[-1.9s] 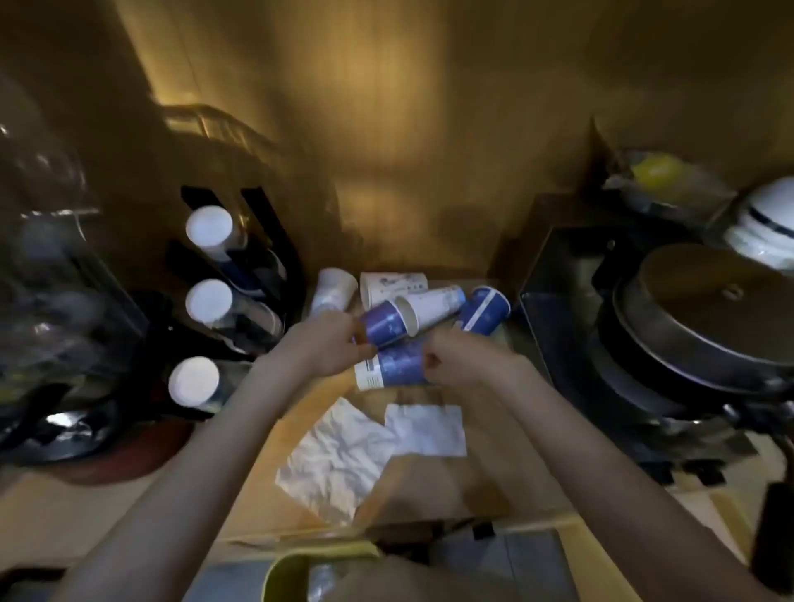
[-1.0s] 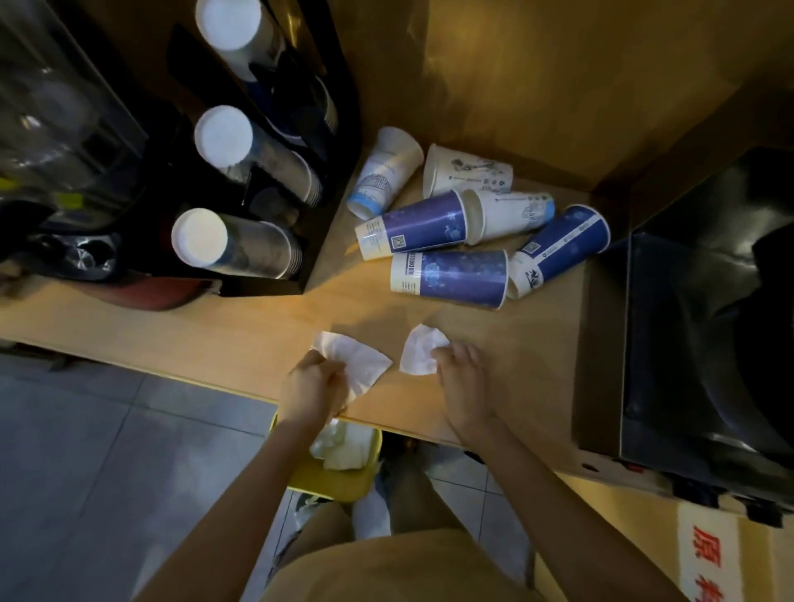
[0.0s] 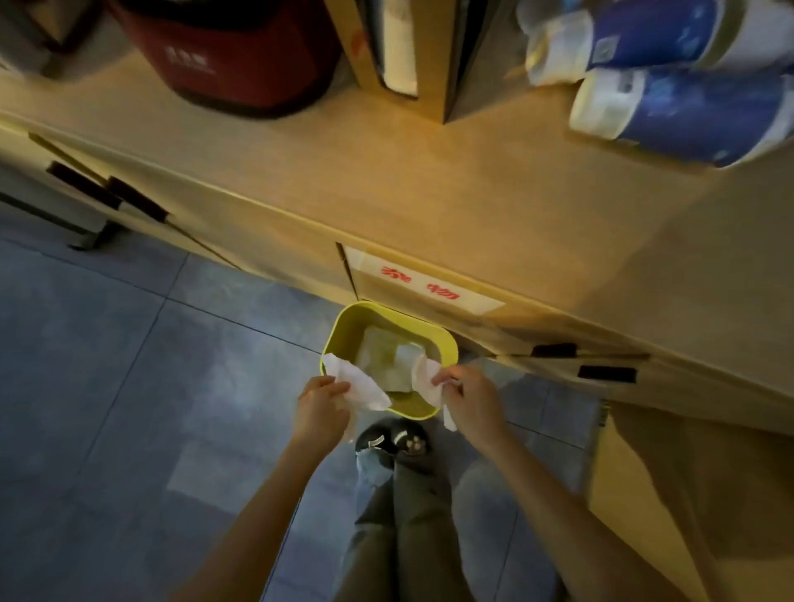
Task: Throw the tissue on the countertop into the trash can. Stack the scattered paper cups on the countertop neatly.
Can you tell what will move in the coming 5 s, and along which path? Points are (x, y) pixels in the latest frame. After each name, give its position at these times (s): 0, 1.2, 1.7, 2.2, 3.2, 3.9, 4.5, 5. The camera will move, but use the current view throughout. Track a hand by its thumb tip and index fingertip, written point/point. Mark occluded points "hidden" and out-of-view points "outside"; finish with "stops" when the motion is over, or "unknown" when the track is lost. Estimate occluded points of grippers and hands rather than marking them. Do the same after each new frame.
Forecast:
large crumpled white tissue: (356, 385) (393, 364) stops
small folded white tissue: (428, 381) (406, 354) (406, 354) hidden hidden hidden hidden hidden
blue paper cup: (633, 35) (633, 35) (633, 35) (633, 35) (643, 42) (622, 12) outside outside
blue paper cup: (682, 114) (682, 114) (682, 114) (682, 114) (684, 101) outside outside outside
left hand: (339, 408)/(345, 384) (376, 370)/(373, 371) (427, 269)/(417, 284) outside (642, 36)/outside (650, 72)/outside outside outside
right hand: (450, 385)/(434, 384) (414, 360)/(411, 348) (451, 286)/(453, 295) outside (762, 70)/(732, 104) (779, 92)/outside outside (766, 99)/outside

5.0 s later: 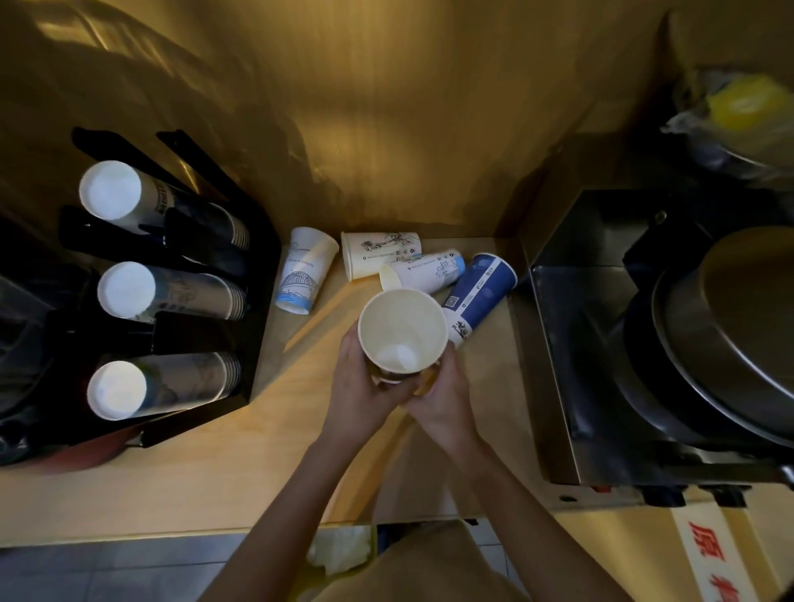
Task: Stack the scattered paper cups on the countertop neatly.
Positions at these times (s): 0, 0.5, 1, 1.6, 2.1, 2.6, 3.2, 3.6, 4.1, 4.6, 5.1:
blue paper cup: (402, 376) (395, 371) (395, 368) (392, 371) (396, 376) (420, 356) (495, 347) (489, 339) stops
blue paper cup with white stripe: (478, 294) (478, 294) (476, 296) (472, 243) (400, 319) (427, 330) (508, 321) stops
white paper cup with blue base: (424, 272) (424, 272) (424, 272) (424, 272) (424, 272) (424, 272) (424, 272) (424, 272) (424, 272) (425, 274) (379, 298)
white paper cup with black drawing: (380, 252) (380, 252) (380, 252) (380, 252) (380, 252) (380, 252) (380, 252) (380, 252) (380, 252) (381, 251) (336, 238)
left hand: (426, 381)/(379, 317) (417, 381)/(363, 309) (419, 378)/(363, 312) (421, 384)/(364, 311) (419, 382)/(379, 320) (447, 378)/(417, 303) (523, 370)/(486, 278) (435, 292)/(430, 260) (359, 278)/(352, 221) (358, 289)/(349, 248) (334, 263)/(305, 224)
right hand: (380, 389)/(421, 328) (393, 391)/(415, 330) (453, 301)/(470, 316) (450, 276)/(475, 248) (388, 377)/(420, 310) (421, 349)/(448, 304) (521, 314)/(528, 299) (466, 247)/(472, 233) (406, 282)/(403, 236) (398, 323)/(397, 274) (360, 331)/(401, 279)

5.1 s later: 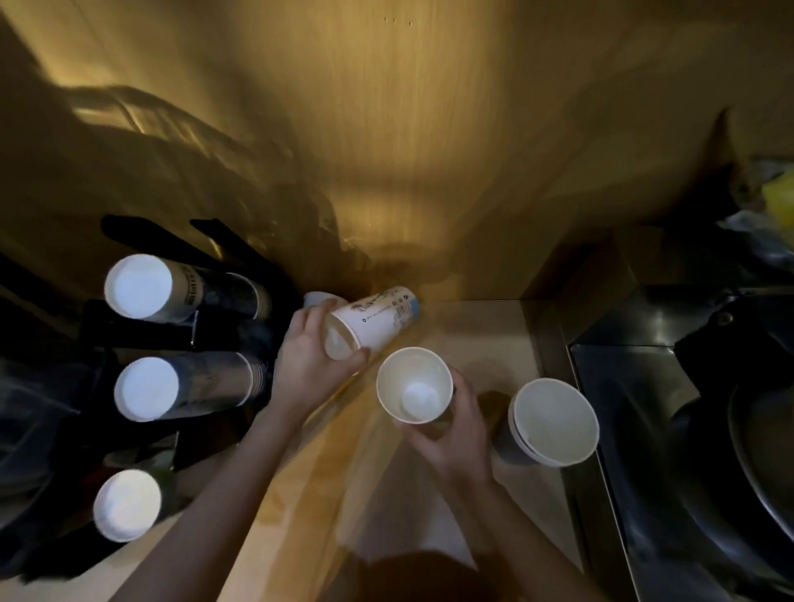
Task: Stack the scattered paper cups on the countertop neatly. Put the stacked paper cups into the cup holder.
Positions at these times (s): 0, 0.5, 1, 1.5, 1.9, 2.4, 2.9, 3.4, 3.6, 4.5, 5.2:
white paper cup with blue base: (414, 386) (400, 421) (418, 428) (406, 422) (397, 423) (397, 423) (400, 433) (405, 439) (402, 436) (378, 443) (122, 482)
white paper cup with black drawing: (371, 321) (356, 377) (405, 407) (400, 404) (395, 408) (396, 409) hidden hidden hidden hidden hidden
white paper cup with blue-green base: (318, 300) (318, 300) (318, 300) (318, 300) (377, 341) (345, 324) (401, 371) (388, 383) (399, 396) (374, 396) hidden
left hand: (370, 353)/(338, 305) (380, 387)/(352, 303) (435, 431)/(414, 363) (418, 392)/(404, 364) (376, 373)/(342, 343) (359, 367)/(336, 339) (411, 430)/(367, 366) (414, 441)/(369, 382) (414, 448)/(375, 381) (355, 407)/(350, 391) outside/(118, 517)
right hand: (394, 424)/(437, 365) (380, 452)/(414, 392) (383, 454)/(415, 396) (384, 447)/(414, 391) (382, 450)/(417, 391) (383, 452)/(416, 392) (383, 455)/(415, 392) (387, 453)/(418, 393) (387, 454)/(417, 396) (367, 451)/(398, 386) (230, 525)/(171, 508)

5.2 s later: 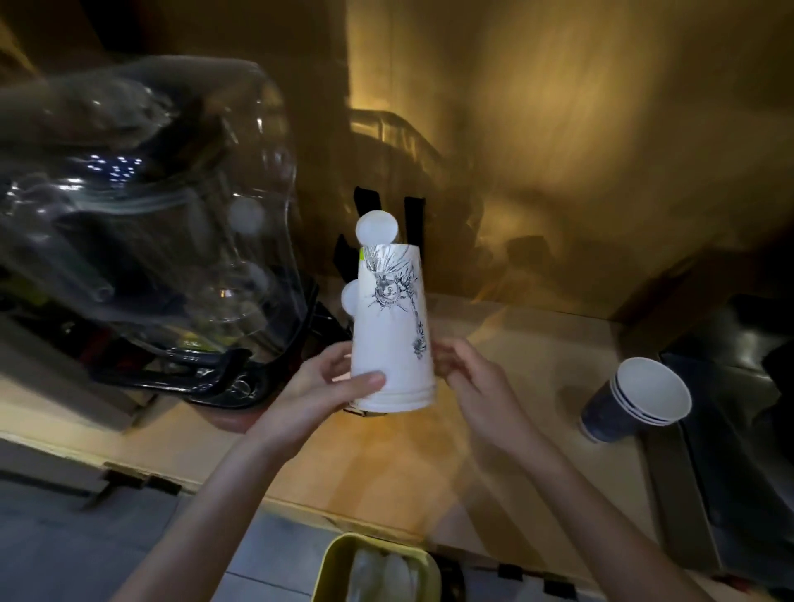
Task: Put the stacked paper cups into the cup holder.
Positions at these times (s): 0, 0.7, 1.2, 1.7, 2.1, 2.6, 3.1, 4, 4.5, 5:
blue paper cup: (623, 407) (623, 407) (623, 407) (623, 407) (623, 407) (623, 407) (623, 407) (580, 370) (463, 247) (409, 193)
blue paper cup with white stripe: (653, 389) (653, 389) (653, 389) (653, 389) (653, 389) (653, 389) (653, 389) (611, 334) (476, 289) hidden
white paper cup with blue base: (392, 323) (323, 347) (336, 355) (342, 360) (343, 367) stops
left hand: (383, 381)/(383, 345) (312, 388)/(277, 304) (334, 386)/(310, 325) (344, 386)/(324, 335) (346, 391)/(326, 351) (487, 351)/(475, 308) (647, 397)/(623, 348) (571, 325)/(574, 351) (457, 253)/(481, 280) (439, 290)/(408, 234)
right hand: (439, 372)/(417, 345) (321, 406)/(357, 341) (337, 401)/(356, 353) (356, 370)/(363, 359) (357, 370)/(361, 365) (514, 358)/(514, 353) (677, 403)/(704, 382) (647, 347)/(636, 345) (512, 298)/(515, 262) (443, 259)/(442, 215)

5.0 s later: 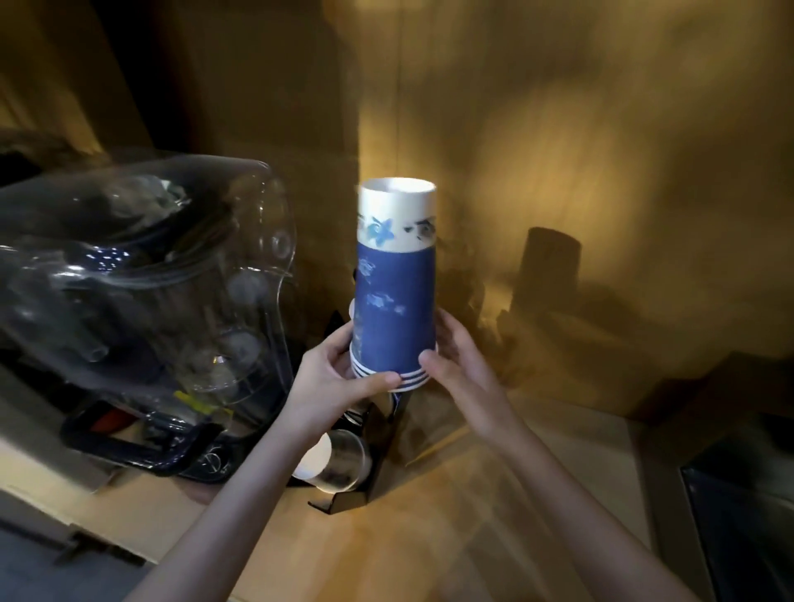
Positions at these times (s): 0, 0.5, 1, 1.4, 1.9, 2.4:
blue paper cup: (395, 283) (404, 260) (377, 268) (372, 279) (369, 301) (371, 304)
left hand: (408, 390)/(387, 325) (392, 304)/(365, 228) (401, 257)/(369, 197) (387, 270)/(362, 214) (384, 308)/(365, 268) (385, 311)/(364, 271)
right hand: (412, 358)/(422, 308) (376, 327)/(408, 268) (359, 327)/(384, 277) (356, 331)/(386, 275) (376, 320)/(386, 280) (378, 322)/(389, 285)

